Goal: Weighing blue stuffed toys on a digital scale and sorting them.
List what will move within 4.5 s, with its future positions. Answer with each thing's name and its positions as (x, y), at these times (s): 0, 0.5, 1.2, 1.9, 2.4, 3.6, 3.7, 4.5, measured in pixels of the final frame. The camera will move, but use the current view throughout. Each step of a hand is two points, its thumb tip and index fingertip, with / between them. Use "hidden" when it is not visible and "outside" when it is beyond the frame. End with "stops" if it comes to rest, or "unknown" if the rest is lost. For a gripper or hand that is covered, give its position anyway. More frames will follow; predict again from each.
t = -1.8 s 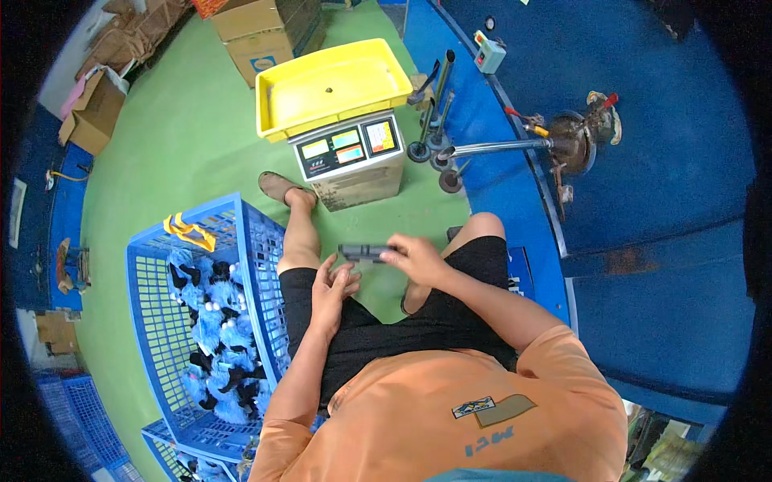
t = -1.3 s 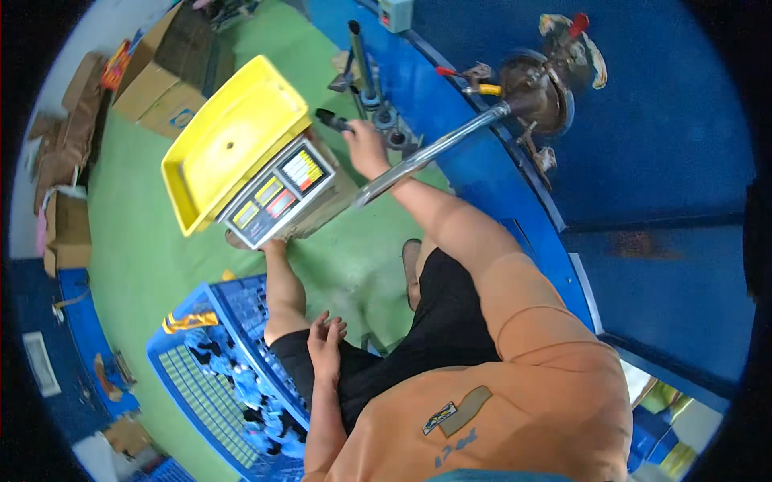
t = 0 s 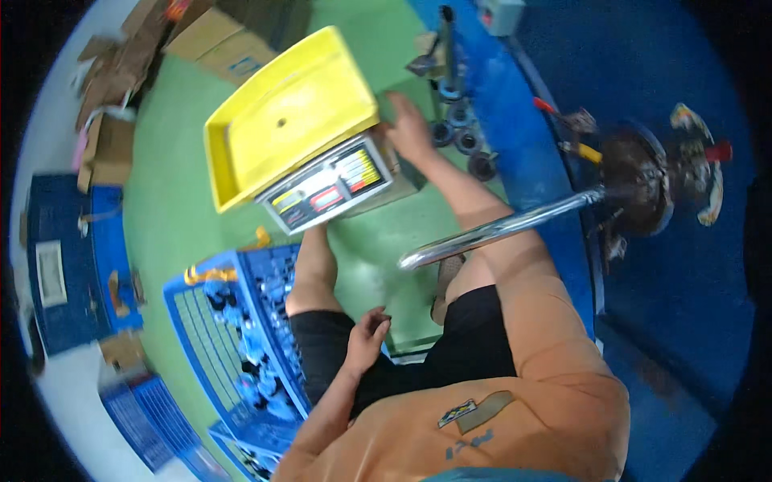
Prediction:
blue furry stuffed toy with black limbs: hidden hidden hidden hidden (234, 359) (333, 328) (332, 325) (379, 254)
left hand: (387, 326)/(382, 311) (323, 314)/(329, 308) (314, 334)/(312, 333) (299, 307)/(294, 306) (223, 367)/(223, 353) (295, 369)/(291, 353) (294, 361)/(289, 342) (323, 276)/(321, 243)
right hand: (387, 124)/(388, 95) (446, 207)/(449, 201) (455, 298)/(455, 290) (443, 328)/(445, 321) (402, 315)/(400, 306) (406, 274)/(410, 264) (404, 271)/(408, 261) (483, 178)/(484, 160)

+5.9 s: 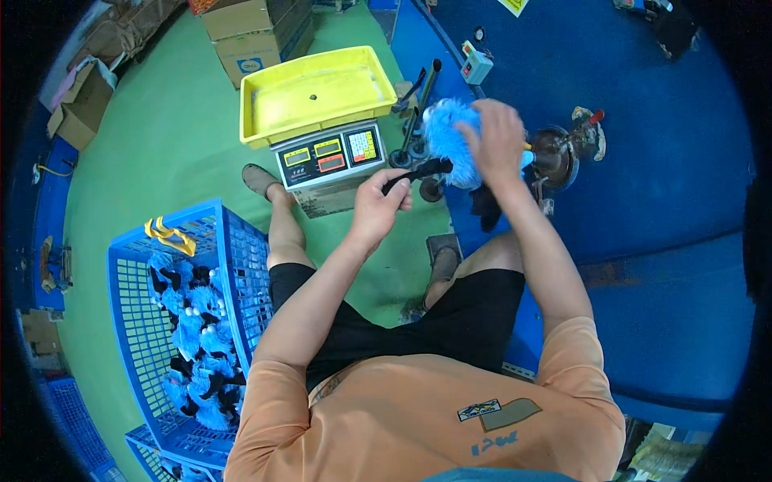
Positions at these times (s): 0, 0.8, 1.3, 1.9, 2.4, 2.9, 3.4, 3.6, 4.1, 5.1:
blue furry stuffed toy with black limbs: (461, 145) (497, 167) (513, 165) (506, 169) (495, 165) (493, 164) (499, 163) (502, 161) (511, 159) (494, 163)
left hand: (401, 182)/(404, 174) (417, 181)/(413, 169) (420, 174)/(421, 174) (409, 182)/(407, 179) (402, 180)/(400, 177) (401, 178)/(401, 171) (415, 172)/(416, 166) (420, 165)/(422, 159) (427, 162)/(430, 160) (416, 169)/(416, 172)
right hand: (456, 128)/(465, 113) (449, 171)/(446, 162) (479, 164)/(477, 157) (461, 166)/(457, 154) (423, 169)/(427, 161) (415, 167)/(423, 164) (426, 151)/(435, 154) (432, 139)/(444, 148) (445, 136)/(453, 144) (408, 144)/(419, 151)

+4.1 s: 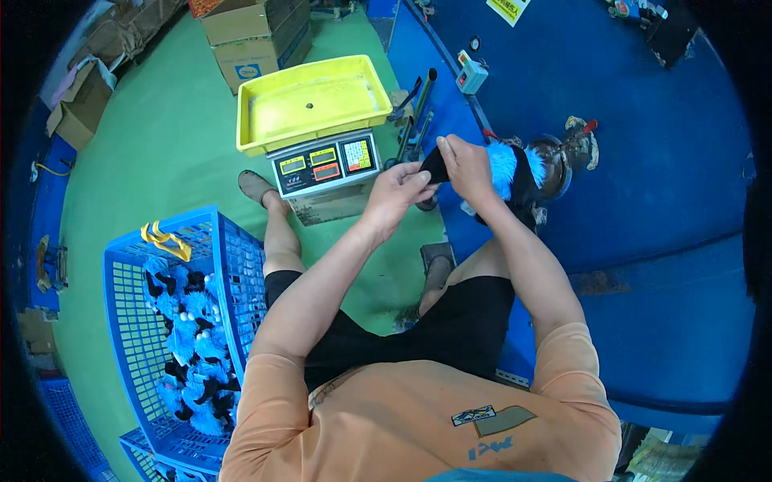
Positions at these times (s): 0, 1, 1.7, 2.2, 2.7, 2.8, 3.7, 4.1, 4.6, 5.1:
blue furry stuffed toy with black limbs: (504, 169) (487, 173) (474, 172) (480, 174) (480, 175) (481, 176) (478, 174) (473, 176) (507, 173) (491, 174)
left hand: (421, 172)/(423, 170) (410, 179)/(410, 182) (391, 185)/(392, 181) (385, 182)/(387, 179) (400, 190)/(403, 182) (401, 190)/(403, 180) (399, 186)/(399, 173) (401, 191)/(402, 173) (432, 186)/(435, 178) (406, 190)/(406, 187)
right hand: (439, 146)/(447, 154) (402, 155)/(413, 161) (479, 206)/(475, 199) (468, 202)/(470, 194) (478, 204)/(481, 198) (478, 204)/(481, 198) (474, 204)/(478, 199) (424, 237)/(427, 213) (472, 175)/(470, 166) (449, 178)/(447, 167)

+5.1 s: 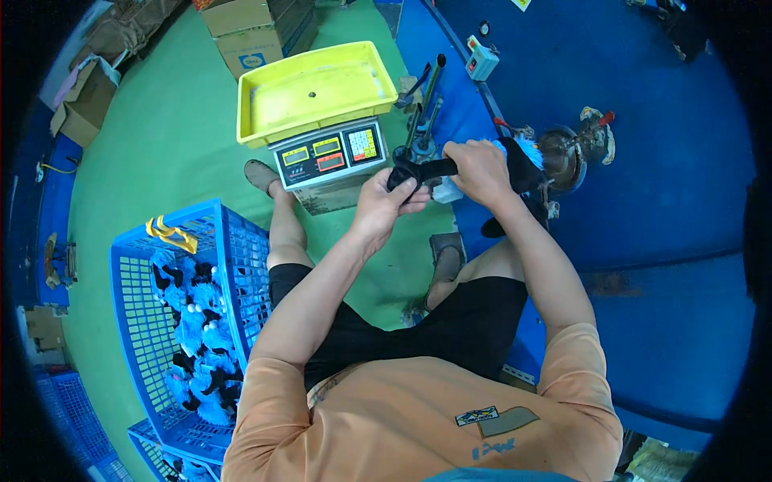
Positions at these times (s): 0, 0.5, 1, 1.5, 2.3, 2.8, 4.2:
blue furry stuffed toy with black limbs: (502, 166) (512, 164) (518, 160) (529, 163) (481, 166) (446, 180) (504, 173)
left hand: (412, 182)/(412, 178) (422, 182)/(424, 177) (426, 167)/(429, 167) (432, 164)/(436, 164) (350, 200)/(351, 195) (359, 186)/(392, 180) (427, 158)/(426, 158)
right hand: (457, 169)/(456, 157) (474, 167)/(474, 157) (479, 167)/(475, 155) (492, 165)/(489, 154) (429, 173)/(428, 162) (449, 205)/(442, 185) (464, 171)/(480, 160)

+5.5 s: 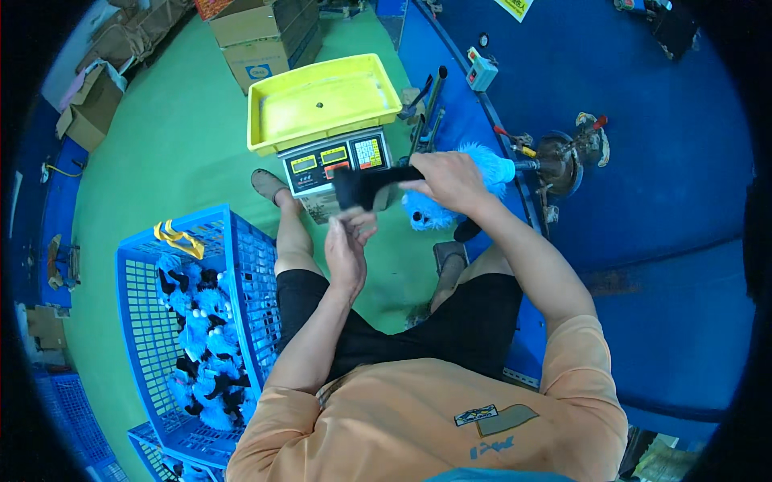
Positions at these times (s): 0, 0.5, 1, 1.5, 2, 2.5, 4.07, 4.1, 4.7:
blue furry stuffed toy with black limbs: (464, 183) (470, 171) (462, 170) (454, 176) (449, 170) (462, 175) (453, 179) (460, 176) (443, 170)
left hand: (344, 216)/(357, 207) (445, 181)/(428, 159) (437, 181)/(420, 163) (412, 174)/(415, 168) (409, 170)/(405, 154) (413, 174)/(411, 151) (432, 179)/(418, 157) (431, 178)/(417, 156) (407, 178)/(390, 156)
right hand: (405, 181)/(420, 168) (473, 125)/(485, 142) (453, 175)/(453, 139) (455, 173)/(453, 155) (453, 170)/(456, 158) (459, 145)/(468, 148) (474, 140)/(485, 149) (474, 140)/(485, 150) (460, 140)/(469, 150)

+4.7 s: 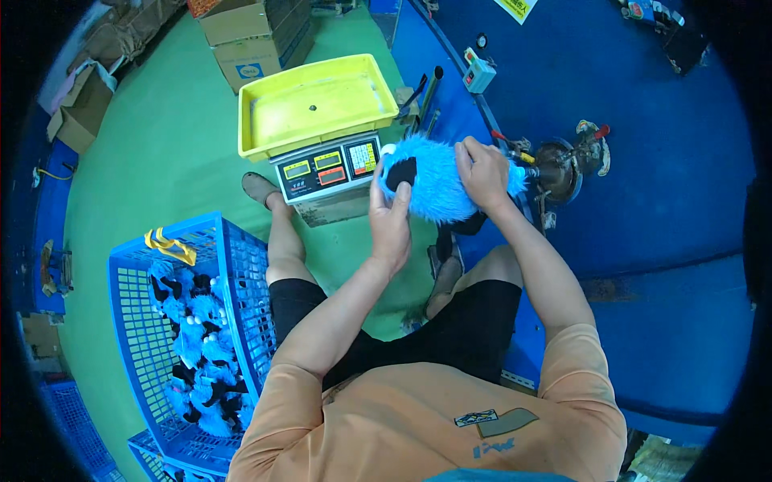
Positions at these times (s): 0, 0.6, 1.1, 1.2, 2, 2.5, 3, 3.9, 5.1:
blue furry stuffed toy with black limbs: (442, 178) (470, 179) (438, 182) (459, 178) (424, 187) (413, 180) (402, 183) (377, 176) (327, 105)
left hand: (405, 187)/(387, 163) (437, 193)/(419, 168) (416, 192)/(398, 169) (425, 196)/(410, 175) (400, 206)/(378, 183) (419, 199)/(404, 181) (411, 204)/(396, 189) (376, 197)/(366, 187) (299, 214)/(300, 215)
right hand: (459, 147)/(468, 157) (479, 146)/(489, 156) (470, 148)/(479, 160) (476, 147)/(485, 159) (437, 151)/(450, 159) (427, 148)/(437, 152) (438, 157)/(450, 164) (436, 141)/(428, 145) (437, 162)/(450, 171)

